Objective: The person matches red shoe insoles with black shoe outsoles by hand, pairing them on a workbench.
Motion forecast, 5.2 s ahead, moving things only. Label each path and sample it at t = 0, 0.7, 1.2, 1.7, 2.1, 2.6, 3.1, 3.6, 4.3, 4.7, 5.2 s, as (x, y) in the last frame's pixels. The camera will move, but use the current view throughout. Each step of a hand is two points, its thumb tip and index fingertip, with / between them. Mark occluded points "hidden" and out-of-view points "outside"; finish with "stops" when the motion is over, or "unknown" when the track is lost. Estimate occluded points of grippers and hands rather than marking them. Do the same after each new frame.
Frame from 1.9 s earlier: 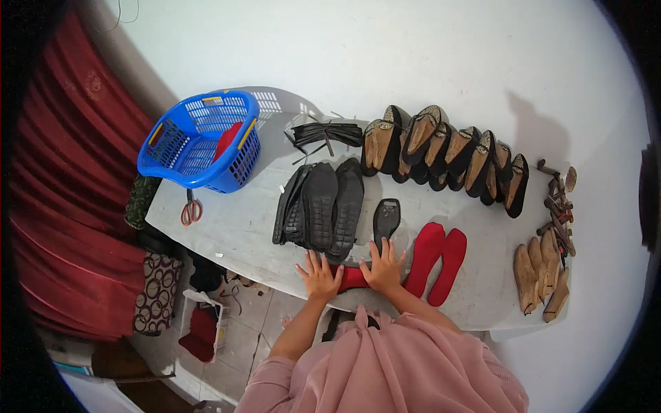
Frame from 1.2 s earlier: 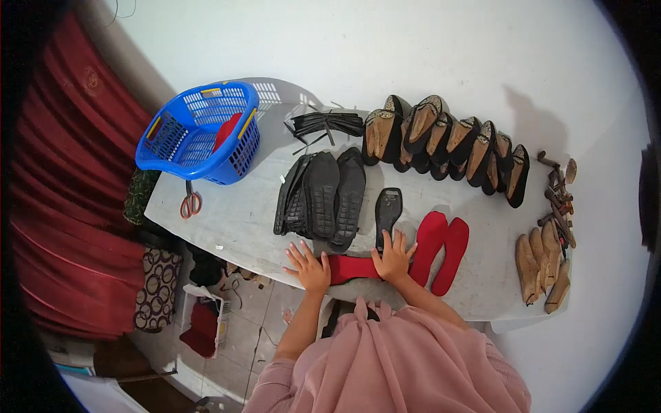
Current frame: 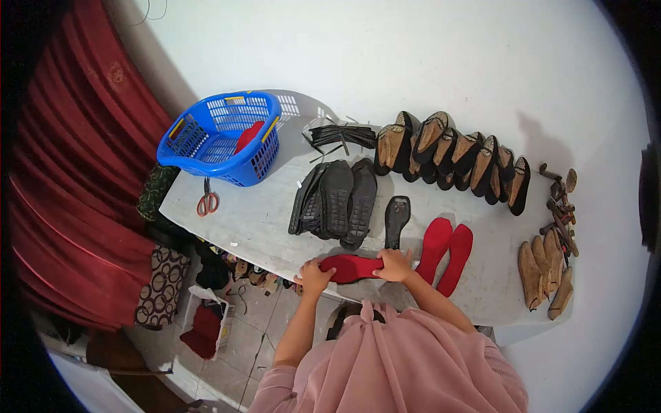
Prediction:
red insole paired with black outsole: (352, 267) (348, 261) (280, 217) (206, 161) (204, 119) (249, 129) (252, 136) stops
left hand: (335, 271)/(320, 263) (326, 264)/(320, 245) (254, 220)/(252, 209) (189, 176)/(184, 147) (198, 123)/(193, 113) (248, 125)/(250, 121) (255, 138)/(252, 134) (249, 129)/(242, 124) (234, 181)/(232, 174) (307, 203)/(308, 197) (367, 234)/(368, 226)
right hand: (375, 273)/(380, 257) (369, 273)/(376, 264) (300, 224)/(305, 210) (220, 156)/(214, 143) (203, 134)/(212, 123) (234, 142)/(246, 124) (232, 136)/(238, 118) (233, 136)/(237, 120) (271, 170)/(272, 163) (396, 234)/(403, 230) (432, 262)/(455, 255)

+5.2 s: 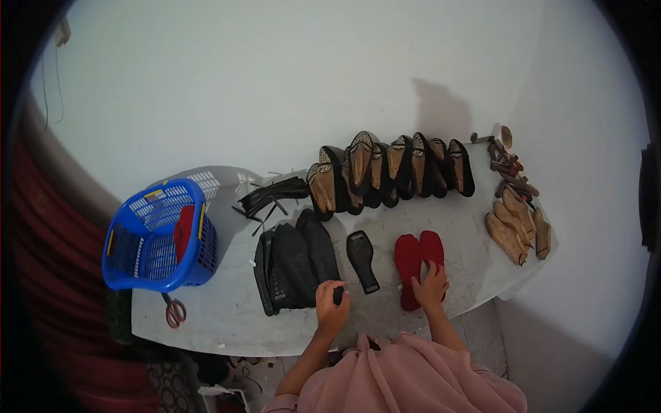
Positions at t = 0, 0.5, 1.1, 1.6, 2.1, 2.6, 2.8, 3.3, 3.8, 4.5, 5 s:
red insole: (434, 263) (434, 266) (386, 259) (254, 311) (205, 311) (218, 297) (223, 293) (227, 292) (249, 272) (227, 268) (225, 275)
black rubber outsole: (322, 253) (322, 253) (322, 253) (322, 253) (322, 253) (320, 255) (317, 254) (326, 245) (277, 261) (248, 275) (240, 277)
left hand: (346, 293)/(343, 285) (343, 300)/(340, 293) (261, 297)/(260, 289) (222, 306)/(245, 289) (174, 312)/(192, 295) (187, 295)/(203, 278) (190, 290)/(206, 273) (198, 288)/(213, 269) (219, 265)/(241, 239) (208, 274)/(226, 241) (217, 275)/(232, 246)
right hand: (415, 281)/(433, 264) (428, 280)/(443, 267) (382, 287)/(392, 255) (287, 343)/(269, 319) (322, 269)/(326, 253) (324, 261)/(332, 249) (317, 258)/(325, 250) (337, 229)/(321, 235) (282, 280)/(286, 240) (258, 313)/(254, 274) (254, 313)/(249, 276)

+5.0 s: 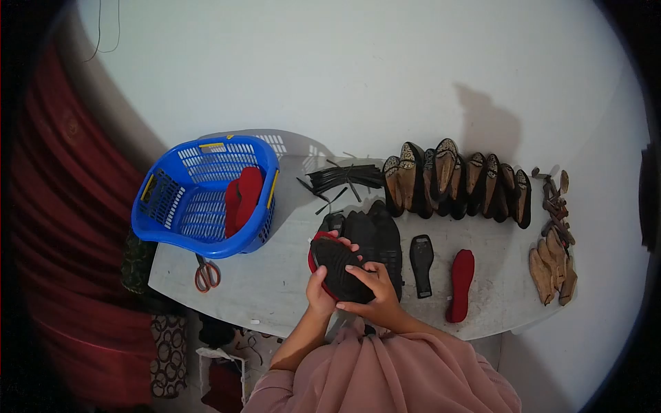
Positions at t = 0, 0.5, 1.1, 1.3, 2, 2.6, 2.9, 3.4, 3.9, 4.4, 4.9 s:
red insole: (316, 262) (320, 270) (342, 267) (341, 273) (335, 263) (349, 281) (367, 297) (392, 319) (390, 326) stops
black rubber outsole: (342, 271) (330, 264) (334, 275) (336, 276) (342, 280) (355, 297) (371, 304) (392, 314) (388, 320) stops
left hand: (320, 265)/(333, 233) (314, 252)/(311, 229) (309, 246)/(313, 232) (309, 240)/(315, 236) (269, 249)/(294, 239) (292, 270)/(306, 266) (325, 302)/(326, 294) (362, 325)/(358, 317) (370, 328)/(374, 321) (375, 331)/(386, 323) (378, 329)/(383, 320)
right hand: (339, 308)/(346, 269) (346, 305)/(351, 266) (366, 305)/(345, 291) (368, 298)/(343, 289) (368, 282)/(378, 257) (389, 281)/(389, 270) (405, 290)/(404, 280) (428, 321)/(428, 308) (410, 327)/(407, 320) (401, 330)/(402, 321) (394, 327)/(394, 320)

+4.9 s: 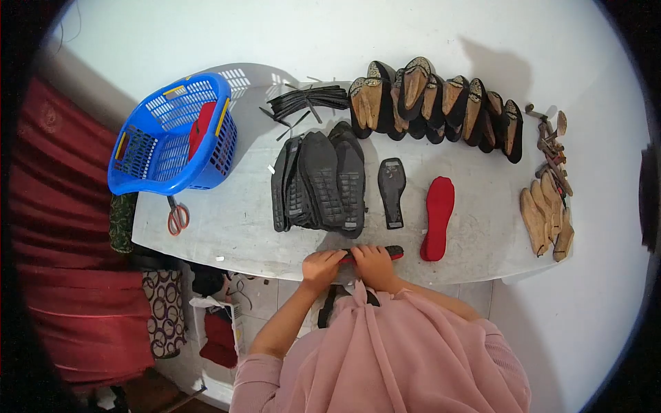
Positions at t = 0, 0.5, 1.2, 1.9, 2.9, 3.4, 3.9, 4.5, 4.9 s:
red insole: (350, 260) (353, 256) (363, 255) (361, 256) (364, 251) (367, 251) (366, 254) (355, 254) (352, 253)
black rubber outsole: (350, 253) (352, 250) (363, 250) hidden (366, 257) (370, 257) (367, 258) (355, 259) (352, 258)
left hand: (338, 262)/(342, 252) (343, 259)/(343, 249) (344, 257)/(339, 247) (338, 253)/(336, 241) (361, 261)/(348, 259) (363, 257)/(353, 253) (360, 263)/(354, 254) (339, 264)/(334, 252) (325, 258)/(321, 247)
right hand: (357, 261)/(356, 253) (366, 260)/(365, 251) (394, 260)/(393, 246) (386, 260)/(385, 245) (379, 256)/(381, 246) (378, 259)/(383, 246) (376, 259)/(380, 251) stops

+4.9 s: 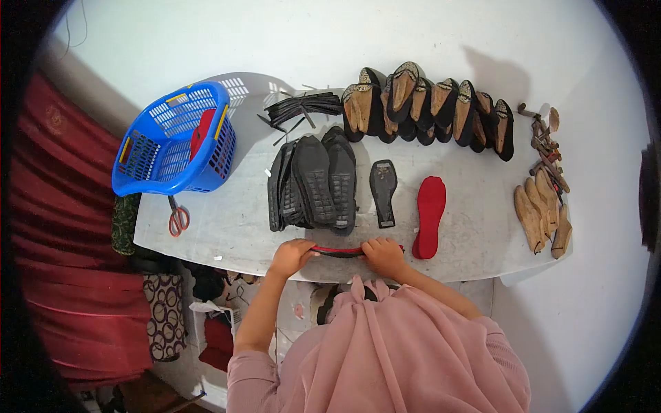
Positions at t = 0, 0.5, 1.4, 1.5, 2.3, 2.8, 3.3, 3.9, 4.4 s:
red insole: (344, 250) (357, 245) (346, 246) (345, 251) (350, 258) (346, 259) (342, 260) (335, 261) (344, 261)
black rubber outsole: (344, 255) (358, 252) (347, 256) (347, 255) (351, 247) (345, 253) (341, 254) (334, 255) (344, 253)
left hand: (317, 255)/(313, 245) (361, 259)/(354, 246) (323, 260)/(327, 254) (324, 265)/(327, 259) (330, 266)/(328, 247) (327, 260)/(330, 247) (333, 264)/(332, 254) (325, 264)/(325, 251) (317, 267)/(318, 255)
right hand: (363, 259)/(367, 249) (364, 256)/(367, 246) (376, 256)/(373, 245) (376, 260)/(373, 249) (375, 260)/(372, 247) (364, 263)/(365, 250) (356, 263)/(357, 254) (351, 264)/(342, 253) (371, 261)/(368, 251)

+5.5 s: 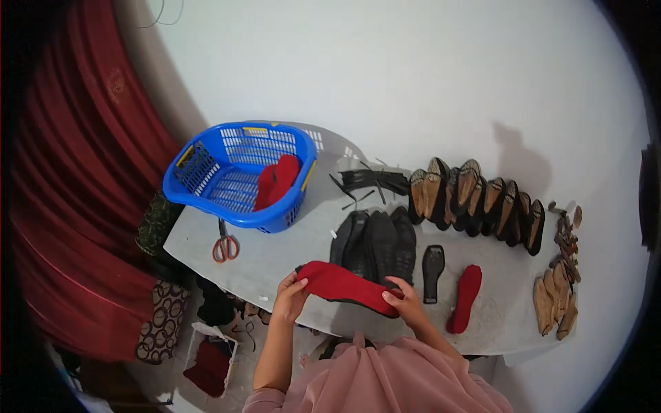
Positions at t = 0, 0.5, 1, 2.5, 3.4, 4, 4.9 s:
red insole: (348, 286) (285, 247) (258, 190) (283, 176) stops
red insole: (466, 297) (466, 297) (466, 297) (466, 297) (468, 293) (461, 296) (447, 284)
left hand: (307, 279)/(308, 264) (266, 225)/(265, 208) (245, 165)/(247, 155) (259, 144)/(261, 140) (349, 254)/(350, 250) (426, 283)/(428, 280) (468, 298)/(454, 285)
right hand: (383, 295)/(386, 278) (305, 286)/(304, 270) (269, 231)/(276, 200) (349, 242)/(352, 233) (455, 313)/(465, 306) (460, 320)/(476, 305) (453, 323)/(469, 300)

